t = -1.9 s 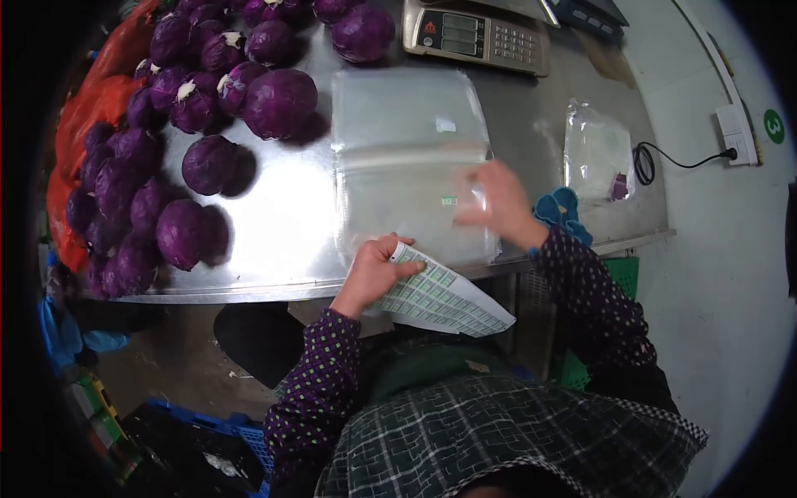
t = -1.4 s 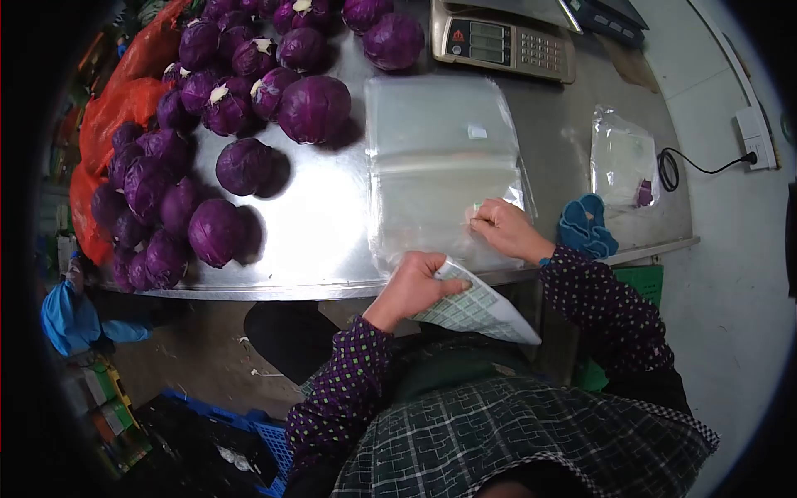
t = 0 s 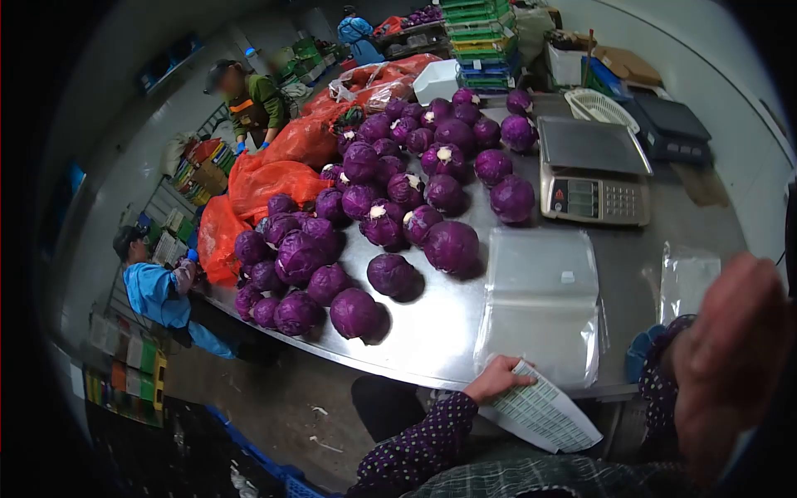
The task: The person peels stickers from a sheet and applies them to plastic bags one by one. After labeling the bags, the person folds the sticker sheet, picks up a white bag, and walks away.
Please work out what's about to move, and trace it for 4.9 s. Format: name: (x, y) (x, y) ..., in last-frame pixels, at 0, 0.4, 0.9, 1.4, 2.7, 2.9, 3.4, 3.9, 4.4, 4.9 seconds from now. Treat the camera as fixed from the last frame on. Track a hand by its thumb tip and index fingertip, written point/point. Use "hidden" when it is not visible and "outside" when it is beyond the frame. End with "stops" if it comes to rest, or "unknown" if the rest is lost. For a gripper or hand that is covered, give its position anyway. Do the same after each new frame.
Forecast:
sheet of green stickers: (543, 412) (543, 404) (544, 411) (543, 411) (526, 395) (533, 401) (533, 411) (542, 417) (533, 404) (533, 415)
left hand: (534, 381)/(536, 371) (533, 382)/(534, 366) (532, 380)/(535, 368) (532, 376)/(534, 366) (487, 360)/(487, 352) (507, 373)/(506, 366) (514, 374)/(508, 390) (524, 372)/(514, 391) (526, 373)/(521, 374) (529, 392)/(529, 385)
right hand: (669, 438)/(757, 328) (725, 321)/(773, 166) (735, 315)/(764, 132) (639, 372)/(652, 361) (559, 388)/(561, 368) (533, 389)/(533, 371) (530, 382)/(532, 376) (535, 386)/(541, 380) (560, 335)/(567, 335) (551, 353)/(554, 356)

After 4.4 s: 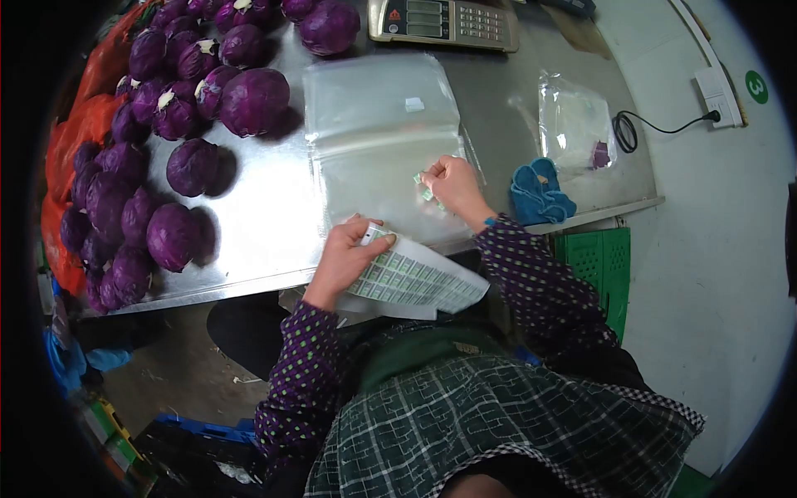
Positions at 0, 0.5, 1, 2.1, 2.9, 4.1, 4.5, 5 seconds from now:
sheet of green stickers: (415, 276) (421, 294) (418, 279) (412, 284) (417, 278) (428, 277) (433, 297) (420, 273)
clear plastic bag: (392, 193) (389, 194) (379, 96) hidden hidden hidden hidden hidden
clear plastic bag: hidden hidden (392, 195) (391, 192) (376, 93) hidden hidden hidden
clear plastic bag: hidden hidden hidden hidden (394, 195) (378, 96) (378, 96) hidden
clear plastic bag: hidden hidden hidden hidden hidden (394, 193) (391, 196) (381, 100)
left hand: (390, 238)/(385, 240) (403, 264)/(401, 254) (391, 243)/(387, 243) (396, 262)/(395, 256) (394, 252)/(391, 249) (402, 248)/(396, 241) (413, 289)/(412, 277) (396, 243)/(390, 234)
right hand: (422, 178)/(431, 177) (416, 204)/(421, 206) (424, 179)/(444, 165) (415, 209)/(418, 196) (418, 214)/(422, 193) (422, 182)/(437, 176) (417, 214)/(415, 208) (453, 65)/(454, 72)

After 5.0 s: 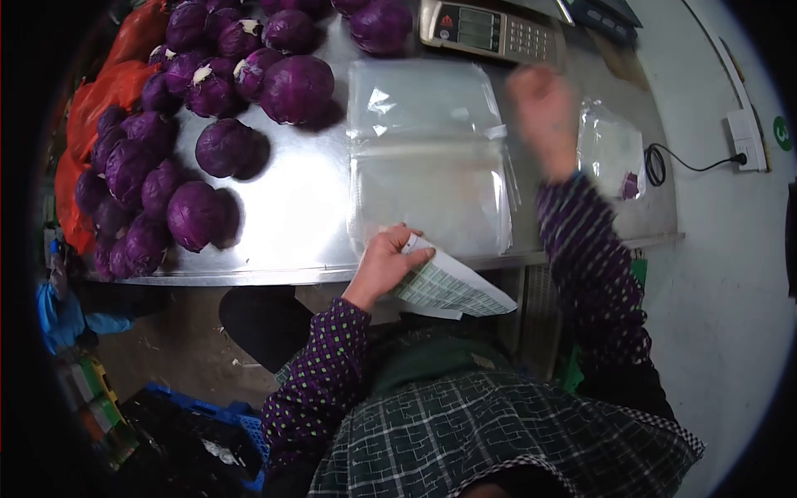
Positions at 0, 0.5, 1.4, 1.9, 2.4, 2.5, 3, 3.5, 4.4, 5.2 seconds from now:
sheet of green stickers: (448, 285) (430, 263) (427, 277) (446, 292) (441, 306) (449, 310) (448, 293) (452, 311) (449, 309) (455, 290)
clear plastic bag: (427, 202) (427, 202) (427, 202) (427, 202) (427, 202) (427, 203) (424, 99) (424, 99) hidden hidden
clear plastic bag: hidden hidden hidden hidden hidden hidden (429, 204) (425, 203) (420, 99) hidden
clear plastic bag: hidden hidden hidden hidden hidden hidden hidden hidden (426, 203) (442, 106)
left hand: (428, 253)/(423, 243) (367, 229)/(368, 227) (362, 235)/(360, 232) (417, 250)/(410, 239) (436, 280)/(427, 278) (441, 285)/(432, 281) (424, 260)/(417, 243) (440, 291)/(435, 274) (442, 281)/(434, 275) (437, 258)/(430, 247)
right hand: (509, 82)/(507, 90) (509, 239)/(509, 234) (481, 252)/(481, 245) (465, 191)/(486, 186) (446, 230)/(459, 225) (441, 227)/(452, 223) (462, 172)/(470, 167) (446, 216)/(452, 210) (447, 213)/(453, 210) (528, 79)/(531, 82)

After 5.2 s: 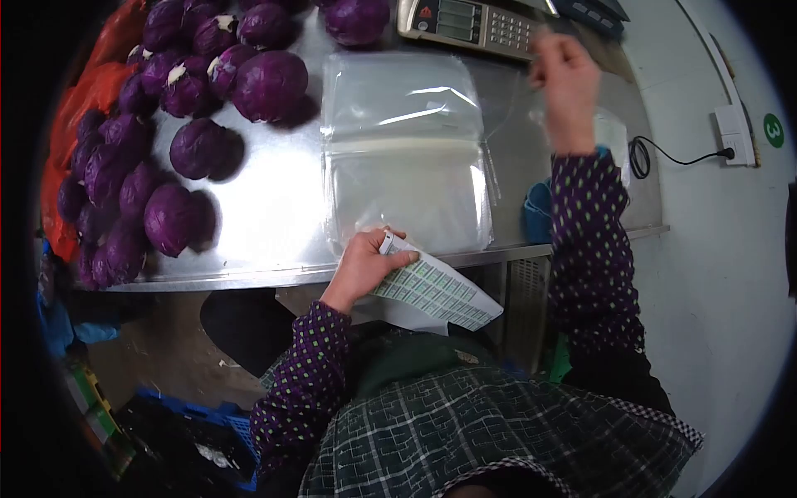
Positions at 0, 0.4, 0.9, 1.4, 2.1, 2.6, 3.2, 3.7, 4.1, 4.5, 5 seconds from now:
sheet of green stickers: (433, 289) (436, 287) (437, 273) (429, 264) (412, 269) (425, 286) (423, 296) (424, 290) (428, 309) (427, 286) (430, 286)
clear plastic bag: (417, 100) (400, 95) hidden hidden hidden hidden hidden hidden hidden hidden hidden
clear plastic bag: (406, 199) (406, 199) (405, 97) (401, 95) (401, 95) (401, 95) (401, 95) hidden hidden hidden hidden
clear plastic bag: hidden hidden (408, 192) (408, 192) (408, 192) (408, 192) (400, 200) (400, 96) (400, 96) hidden hidden
clear plastic bag: hidden hidden hidden hidden hidden hidden hidden (404, 199) (401, 197) (397, 100) (398, 94)
left hand: (414, 257)/(407, 245) (412, 253)/(405, 247) (396, 241)/(393, 240) (373, 232)/(374, 225) (379, 235)/(378, 232) (395, 250)/(391, 243) (406, 274)/(398, 263) (398, 262)/(394, 249) (411, 289)/(410, 272) (402, 262)/(397, 250) (403, 258)/(400, 243)
right hand: (508, 71)/(511, 74) (447, 194)/(454, 172) (497, 82)/(494, 87) (463, 254)/(457, 233) (438, 255)/(442, 247) (439, 217)/(458, 201) (424, 221)/(428, 221) (439, 189)/(460, 170) (417, 225)/(423, 214) (447, 128)/(447, 132) (445, 191)/(459, 167)

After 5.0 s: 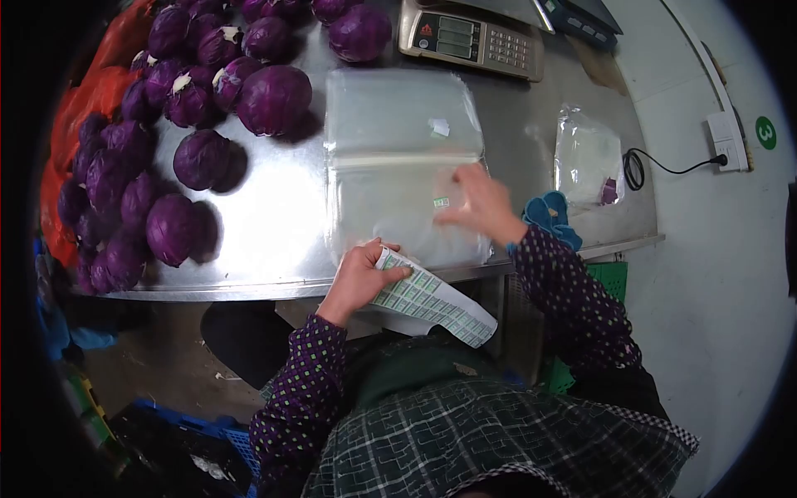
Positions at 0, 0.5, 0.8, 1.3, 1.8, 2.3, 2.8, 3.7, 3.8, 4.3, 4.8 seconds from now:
sheet of green stickers: (432, 299) (443, 314) (432, 278) (435, 289) (440, 301) (435, 270) (439, 287) (431, 303) stops
clear plastic bag: (406, 212) (407, 214) (407, 210) (402, 112) (402, 112) hidden hidden hidden hidden hidden hidden
clear plastic bag: hidden hidden hidden (408, 208) (406, 211) (405, 113) (405, 113) (405, 113) (405, 113) hidden hidden
clear plastic bag: hidden hidden hidden hidden hidden (411, 206) (411, 206) (411, 206) (411, 206) (418, 113) (402, 112)
left hand: (406, 272)/(403, 258) (428, 295)/(424, 287) (407, 260)/(404, 253) (407, 262)/(404, 252) (417, 278)/(414, 266) (398, 238)/(398, 238) (405, 252)/(389, 268) (405, 268)/(397, 268) (406, 269)/(397, 269) (402, 270)/(381, 274) (401, 270)/(390, 275)
right hand: (445, 206)/(459, 183) (429, 216)/(433, 222) (425, 213)/(432, 222) (442, 197)/(454, 172) (429, 213)/(429, 215) (447, 239)/(444, 218) (424, 254)/(420, 242) (449, 201)/(466, 193) (441, 226)/(458, 208) (511, 117)/(509, 119) (419, 251)/(428, 230)

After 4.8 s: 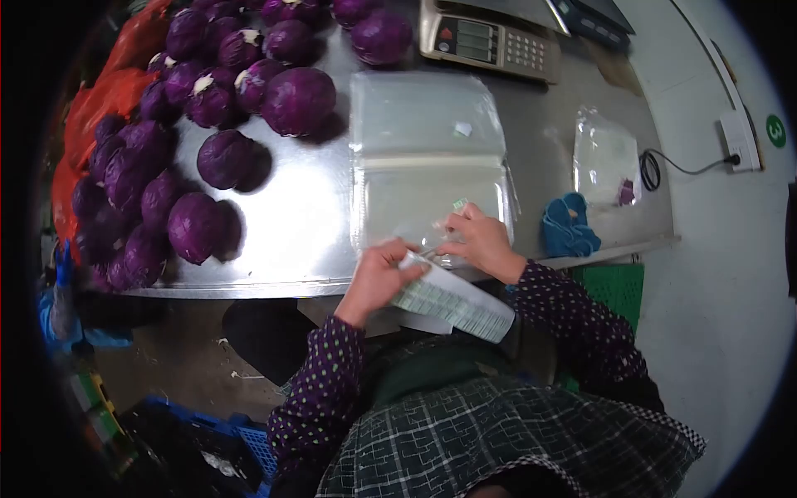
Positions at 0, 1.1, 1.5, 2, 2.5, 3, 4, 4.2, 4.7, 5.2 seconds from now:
sheet of green stickers: (451, 300) (454, 301) (452, 300) (458, 306) (462, 287) (464, 292) (477, 312) (477, 297) (467, 274) (454, 261)
clear plastic bag: (430, 212) (425, 114) hidden hidden hidden hidden hidden hidden hidden hidden
clear plastic bag: hidden (430, 211) (435, 116) (428, 115) hidden hidden hidden hidden hidden hidden
clear plastic bag: hidden hidden (434, 212) (432, 214) (429, 114) (429, 114) (429, 114) (429, 114) hidden hidden
clear plastic bag: hidden hidden hidden hidden (433, 206) (433, 206) (434, 212) (434, 210) (435, 115) (435, 115)
left hand: (426, 268)/(416, 273) (431, 270)/(418, 270) (432, 272)/(413, 275) (441, 284)/(424, 282) (435, 255)/(428, 255) (437, 267)/(428, 262) (458, 295)/(442, 291) (459, 266)/(430, 270) (417, 239)/(414, 241) (376, 239)/(376, 233)
right hand: (443, 250)/(452, 230) (446, 244)/(453, 228) (522, 100)/(521, 89) (451, 227)/(454, 225) (433, 237)/(432, 230) (464, 208)/(473, 204) (453, 215)/(460, 224) (452, 213)/(457, 223) (511, 179)/(508, 168) (529, 239)/(526, 242)

